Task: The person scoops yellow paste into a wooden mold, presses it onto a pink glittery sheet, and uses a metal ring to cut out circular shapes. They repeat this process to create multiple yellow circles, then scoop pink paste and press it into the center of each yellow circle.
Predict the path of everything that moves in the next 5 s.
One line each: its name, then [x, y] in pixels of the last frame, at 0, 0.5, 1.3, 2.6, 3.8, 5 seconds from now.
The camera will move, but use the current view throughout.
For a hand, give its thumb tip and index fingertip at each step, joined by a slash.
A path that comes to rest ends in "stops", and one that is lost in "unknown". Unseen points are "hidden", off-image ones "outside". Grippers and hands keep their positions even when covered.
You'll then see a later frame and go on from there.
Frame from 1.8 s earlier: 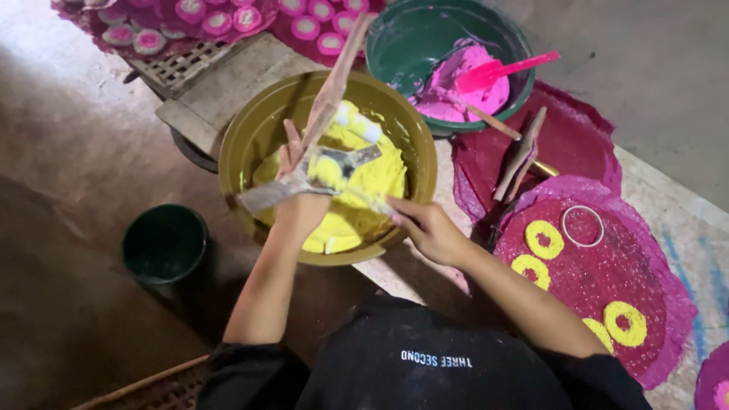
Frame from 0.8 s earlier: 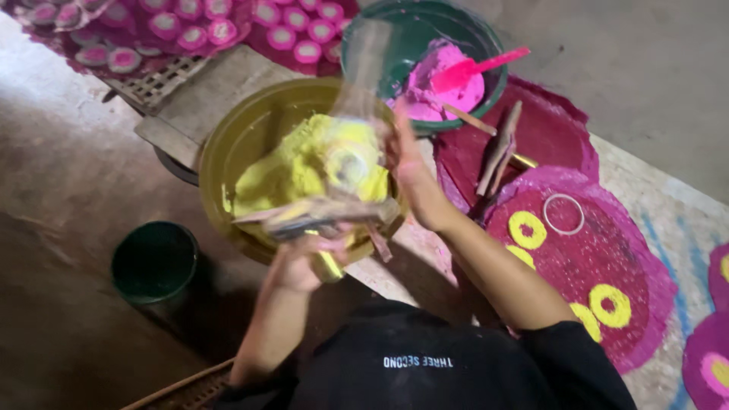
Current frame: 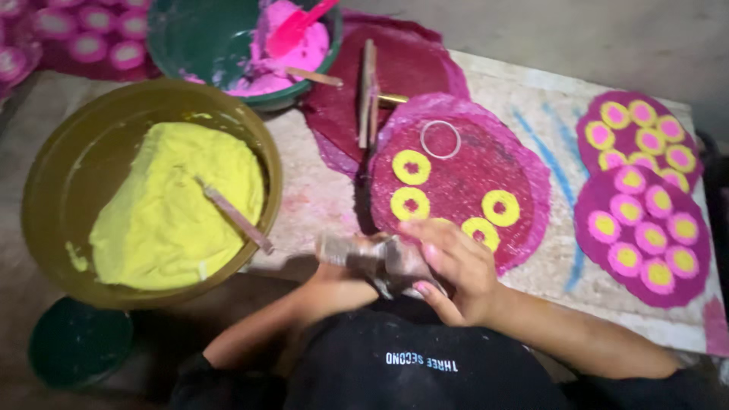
wooden press with brass nozzle (yellow paste): [393, 262] [510, 231] [529, 199] [455, 180] [432, 159] [578, 226]
thin metal ring: [440, 139] [440, 139] [440, 139] [440, 139] [440, 139] [400, 185]
round pink glittery sheet: [458, 188] [447, 188] [441, 195] [449, 183] stops
left hand: [404, 279]/[401, 263] [390, 142]/[389, 124] [376, 244]/[345, 215] [373, 130]/[398, 92] [353, 113]/[373, 105] [403, 209]/[404, 147]
right hand: [416, 283]/[424, 242] [510, 313]/[500, 267] [520, 269]/[504, 227] [516, 191]/[479, 219] [467, 171]/[472, 203] [630, 273]/[545, 260]

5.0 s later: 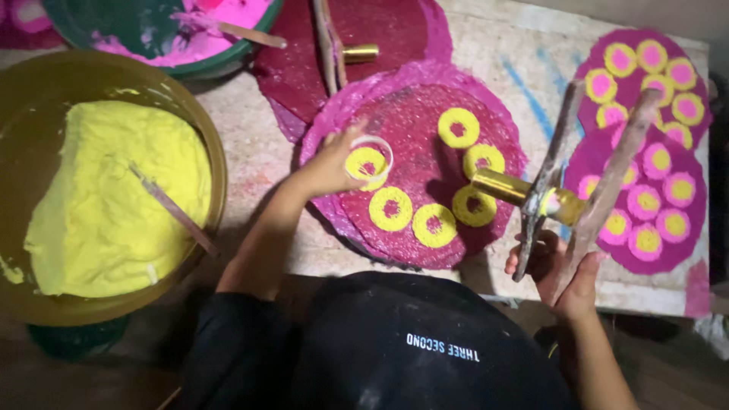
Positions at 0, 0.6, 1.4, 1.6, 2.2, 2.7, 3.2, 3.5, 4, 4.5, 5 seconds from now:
wooden press with brass nozzle (yellow paste): [558, 203] [590, 239] [437, 163] [448, 162] [437, 165] [517, 119] [570, 178] [576, 185] [433, 146] [407, 131] [400, 118]
thin metal ring: [369, 158] [426, 180] [428, 183] [428, 183] [428, 183] [428, 183] [416, 147] [402, 140] [401, 143] stops
left hand: [371, 186]/[369, 116] [437, 173]/[436, 135] [349, 102]/[363, 106] [366, 109]/[380, 113] [359, 102]/[371, 109] [433, 157]/[426, 118] [412, 183]/[413, 118] [399, 165]/[399, 159] [362, 73]/[382, 74] [328, 80]/[337, 91] [323, 59]/[331, 74]
right hand: [608, 257]/[522, 236] [634, 300]/[546, 264] [471, 171]/[476, 206] [486, 169]/[498, 212] [471, 170]/[479, 207] [560, 144]/[534, 177] [605, 230]/[535, 216] [607, 238]/[539, 222] [474, 150]/[464, 191] [438, 133]/[460, 169] [431, 122]/[441, 146]

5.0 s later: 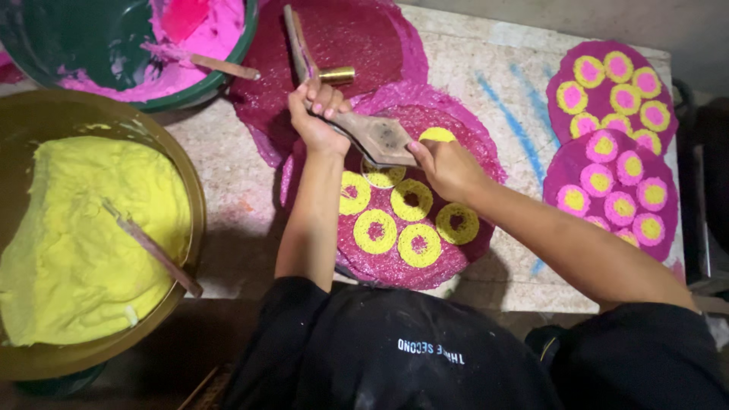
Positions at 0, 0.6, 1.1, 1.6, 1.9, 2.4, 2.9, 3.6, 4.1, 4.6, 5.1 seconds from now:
wooden press with brass nozzle (yellow paste): [380, 140] [444, 125] [504, 171] [534, 188] [540, 194] [548, 209] [376, 340] outside outside outside outside
thin metal ring: [383, 169] [383, 169] [383, 167] [382, 162] [384, 162] [398, 125] stops
wooden-handled knife (yellow paste): [153, 248] [153, 248] [153, 248] [153, 248] [153, 248] [153, 248] [153, 248] [153, 248] [153, 248] [91, 224] [82, 207]
left hand: [301, 86]/[310, 100] [384, 122]/[383, 109] [363, 195]/[379, 174] [384, 189]/[377, 126] [386, 184]/[377, 126] [399, 146]/[394, 72] [432, 352]/[444, 345] [198, 406]/[214, 376] [61, 295]/[67, 287] [24, 298]/[9, 295] [21, 302]/[7, 300]
right hand: [411, 143]/[423, 164] [485, 137]/[485, 156] [534, 208]/[497, 220] [557, 231]/[513, 232] [562, 236]/[516, 243] [567, 250]/[524, 249] [436, 360]/[456, 306] outside/[320, 378] [128, 235]/[129, 181] [140, 211]/[131, 194] [104, 212]/[99, 205]

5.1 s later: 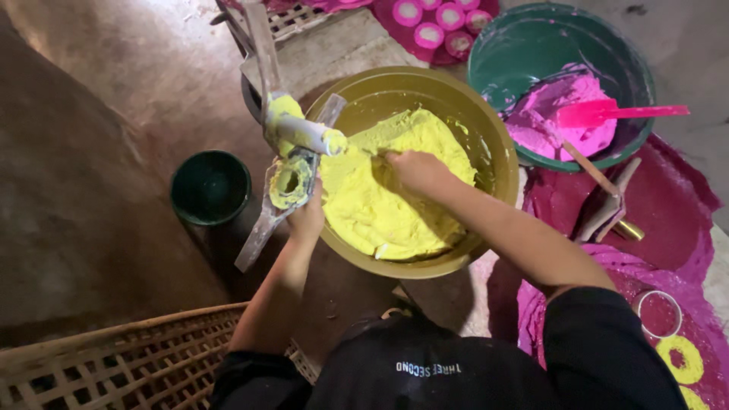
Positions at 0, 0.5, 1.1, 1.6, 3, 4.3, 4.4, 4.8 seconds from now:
wooden press with brass nozzle (yellow paste): [290, 165] [278, 148] [419, 221] [430, 218] [409, 188] [519, 295] [523, 328] outside
wooden-handled knife (yellow paste): [390, 156] [403, 203] [560, 265] [576, 266] [476, 227] [449, 239] stops
left hand: [315, 177]/[310, 169] [307, 160]/[295, 144] [420, 236]/[439, 194] [437, 253]/[445, 203] [420, 199]/[398, 161] [466, 328]/[505, 310] [467, 337]/[503, 317] outside/[543, 408]
right hand: [391, 168]/[387, 159] [436, 221]/[421, 203] [478, 265]/[467, 246] [498, 271]/[490, 251] [511, 278]/[507, 239] [637, 302]/[616, 207] [711, 356]/[716, 256] outside

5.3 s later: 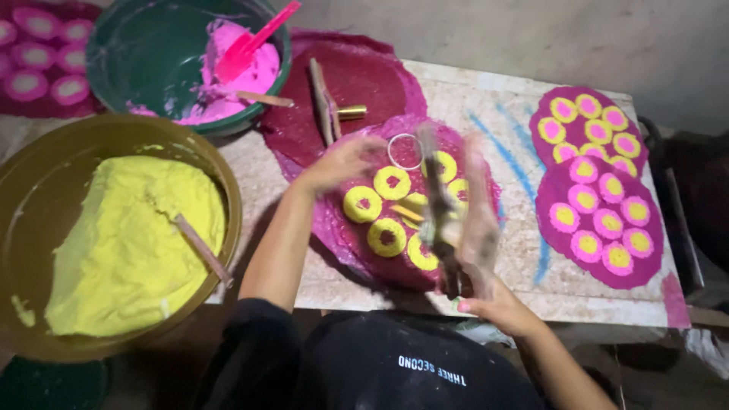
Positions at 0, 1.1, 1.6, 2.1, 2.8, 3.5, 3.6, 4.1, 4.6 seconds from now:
wooden press with brass nozzle (yellow paste): [456, 228] [392, 259] [387, 199] [390, 199] [391, 198] [421, 177] [434, 180] [471, 205] [376, 76]
thin metal ring: [406, 151] [406, 151] [406, 151] [406, 151] [406, 151] [406, 151] [368, 221] [364, 216] [282, 258]
left hand: [372, 169]/[383, 147] [278, 183]/[344, 159] [299, 153]/[311, 150] [306, 162]/[322, 156] [314, 160]/[325, 156] [362, 203]/[345, 168] [368, 225]/[344, 176] [376, 239]/[344, 181] [302, 275]/[260, 234]
right hand: [456, 306]/[449, 263] [442, 259]/[412, 299] [420, 200]/[431, 246] [417, 199]/[434, 236] [415, 198]/[441, 239] [447, 197]/[444, 222] [462, 206]/[445, 228] [497, 236]/[454, 235] [366, 96]/[387, 93]

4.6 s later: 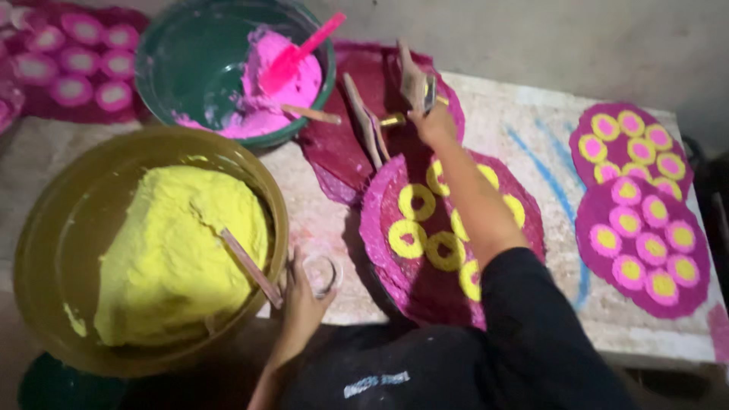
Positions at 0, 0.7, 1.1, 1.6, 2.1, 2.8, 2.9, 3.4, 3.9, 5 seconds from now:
wooden press with brass nozzle (pink paste): [368, 123] [389, 57] [375, 283] outside [412, 372] [119, 197] [103, 183] [129, 69] [145, 67] [226, 206]
wooden-handled knife (pink paste): [310, 114] [310, 114] [310, 114] [310, 114] [310, 114] [310, 114] [292, 108] [291, 107] [287, 146] [237, 207]
left hand: [336, 290]/[297, 247] [337, 287]/[301, 243] [383, 286]/[382, 267] outside [347, 386]/[370, 367] [158, 236]/[166, 225] [141, 217]/[141, 204] [165, 94]/[173, 103] [181, 90]/[178, 90] [250, 218]/[249, 196]
right hand: [406, 110]/[426, 106] [386, 67]/[376, 80] [423, 324]/[416, 283] outside outside [282, 111]/[282, 87] [304, 115]/[303, 93] [312, 108]/[314, 109] [295, 155]/[306, 157] [262, 207]/[244, 190]

